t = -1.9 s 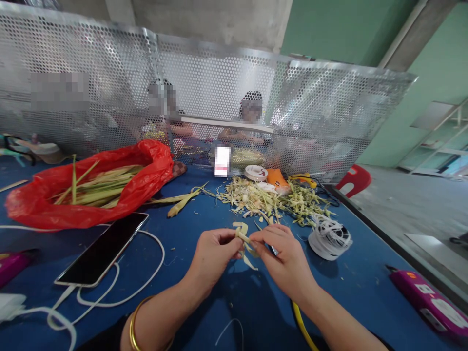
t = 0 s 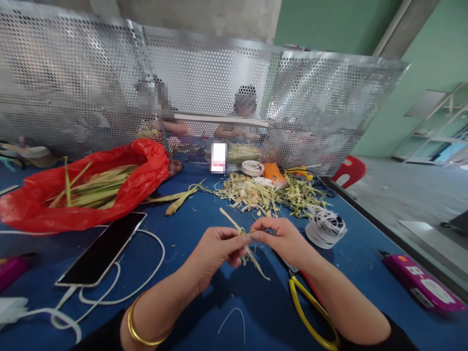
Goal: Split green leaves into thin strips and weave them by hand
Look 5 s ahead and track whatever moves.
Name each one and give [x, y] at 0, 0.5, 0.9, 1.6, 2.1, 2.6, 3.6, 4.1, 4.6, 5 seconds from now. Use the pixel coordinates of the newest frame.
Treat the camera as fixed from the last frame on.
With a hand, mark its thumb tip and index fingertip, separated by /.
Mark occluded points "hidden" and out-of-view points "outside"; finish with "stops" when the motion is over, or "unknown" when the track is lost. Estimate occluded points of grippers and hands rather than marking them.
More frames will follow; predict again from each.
partly woven pale green leaf strip: [244, 241] [236, 226] [235, 223] [231, 225] [236, 226] [236, 229] [238, 228] [244, 241] [244, 239] [252, 261]
left hand: [253, 235]/[247, 250] [242, 223]/[243, 230] [243, 225]/[243, 228] [242, 224]/[242, 230] [239, 218]/[242, 232] [247, 229]/[242, 233] [243, 224]/[242, 230] [254, 242]/[248, 249] [250, 236]/[248, 244] [262, 268]/[262, 275]
right hand: [252, 232]/[252, 239] [253, 236]/[249, 236] [242, 248]/[246, 261] [236, 258]/[244, 275] [247, 233]/[247, 239] [253, 235]/[248, 239] [249, 230]/[244, 236] [248, 230]/[254, 240] [260, 219]/[266, 235] [244, 245]/[242, 244]

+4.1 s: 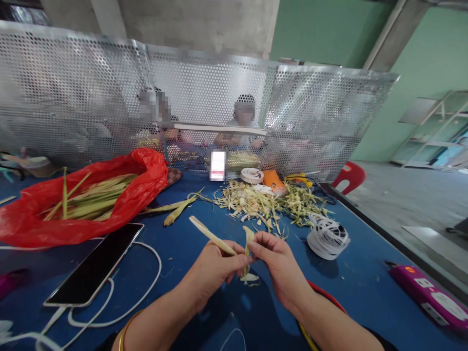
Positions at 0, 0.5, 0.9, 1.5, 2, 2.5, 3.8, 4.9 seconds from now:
partly woven pale green leaf strip: [245, 254] [244, 252] [253, 276] [257, 273] [242, 235] [241, 239] [236, 241] [246, 249]
left hand: [254, 255]/[248, 263] [250, 249]/[249, 257] [263, 284]/[264, 292] [262, 266]/[262, 282] [246, 243]/[251, 243] [246, 245]/[248, 247] [243, 238]/[239, 253] [251, 253]/[246, 266]
right hand: [248, 242]/[254, 253] [261, 230]/[267, 247] [244, 259]/[242, 257] [258, 236]/[256, 237] [236, 262]/[231, 263] [240, 262]/[245, 273] [255, 247]/[253, 256] [249, 240]/[252, 251]

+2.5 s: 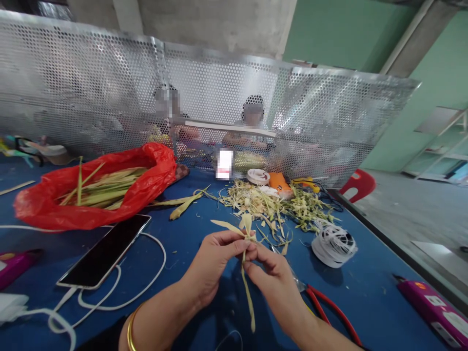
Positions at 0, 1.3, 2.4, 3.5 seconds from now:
partly woven pale green leaf strip: [246, 237] [242, 239] [251, 247] [254, 262]
left hand: [252, 244]/[254, 246] [250, 237]/[244, 251] [256, 252]/[251, 265] [261, 256]/[256, 275]
right hand: [245, 260]/[250, 271] [260, 246]/[258, 255] [255, 239]/[257, 250] [249, 245]/[250, 251]

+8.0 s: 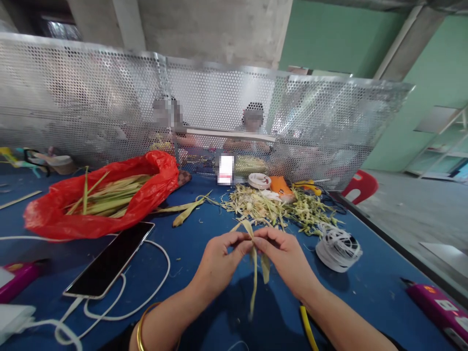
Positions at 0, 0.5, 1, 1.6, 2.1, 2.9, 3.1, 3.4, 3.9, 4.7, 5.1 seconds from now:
partly woven pale green leaf strip: [253, 242] [249, 243] [243, 244] [240, 240] [261, 282] [235, 248] [231, 242] [240, 249] [243, 244] [239, 233] [241, 238]
left hand: [251, 240]/[256, 243] [248, 232]/[251, 250] [250, 239]/[249, 250] [245, 234]/[244, 241] [270, 271]/[271, 285] [239, 234]/[243, 233] [237, 233]/[242, 231] [250, 242]/[251, 242] [249, 234]/[250, 237] [242, 232]/[240, 229] [247, 239]/[241, 235]
right hand: [253, 238]/[250, 241] [257, 241]/[255, 247] [257, 242]/[254, 249] [245, 257]/[252, 268] [246, 251]/[248, 261] [244, 286]/[232, 273] [238, 294]/[228, 276] [237, 282]/[226, 274] [255, 237]/[256, 245] [251, 242]/[250, 244] [249, 254]/[240, 249]

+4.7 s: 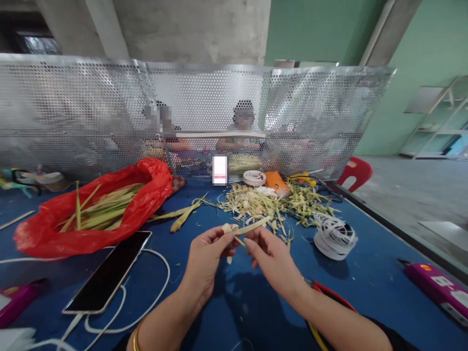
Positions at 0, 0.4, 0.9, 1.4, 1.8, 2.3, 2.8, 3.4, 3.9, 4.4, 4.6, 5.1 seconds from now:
partly woven pale green leaf strip: [234, 233] [235, 238] [237, 240] [247, 245] [247, 246] [240, 240] [242, 240] [244, 241] [249, 245] [246, 247] [247, 254] [262, 272]
left hand: [237, 232]/[236, 229] [242, 238]/[237, 234] [243, 239]/[239, 239] [250, 250]/[253, 248] [253, 250]/[253, 249] [241, 237]/[241, 239] [243, 240]/[239, 243] [245, 241]/[242, 244] [249, 248]/[248, 248] [245, 250]/[252, 254] [247, 257]/[255, 265] [258, 278]/[266, 284]
right hand: [246, 241]/[246, 243] [244, 253]/[234, 249] [250, 251]/[240, 253] [251, 236]/[252, 242] [251, 235]/[252, 240] [265, 244]/[257, 244] [268, 223]/[262, 228] [253, 242]/[261, 254] [248, 243]/[254, 243] [250, 243]/[246, 237] [251, 245]/[249, 250] [267, 228]/[267, 235]

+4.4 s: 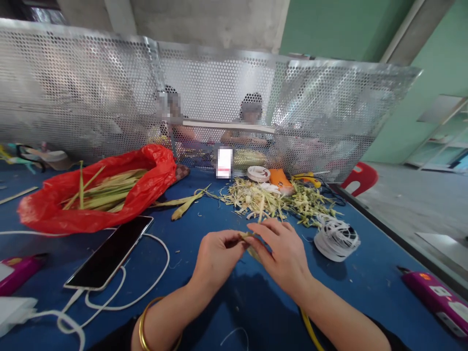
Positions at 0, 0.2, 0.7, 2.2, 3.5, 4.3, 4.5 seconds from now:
partly woven pale green leaf strip: [247, 240] [248, 246] [263, 265] [232, 225] [239, 229] [244, 232] [240, 229]
left hand: [247, 243]/[252, 247] [247, 250]/[254, 258] [258, 271]/[264, 277] [240, 223]/[241, 231] [242, 221]/[246, 237] [250, 232]/[252, 227] [246, 229]/[248, 227]
right hand: [252, 237]/[248, 231] [254, 238]/[251, 244] [271, 223]/[271, 230] [247, 251]/[246, 253] [237, 250]/[232, 261] [239, 242]/[239, 265] [240, 245]/[240, 251]

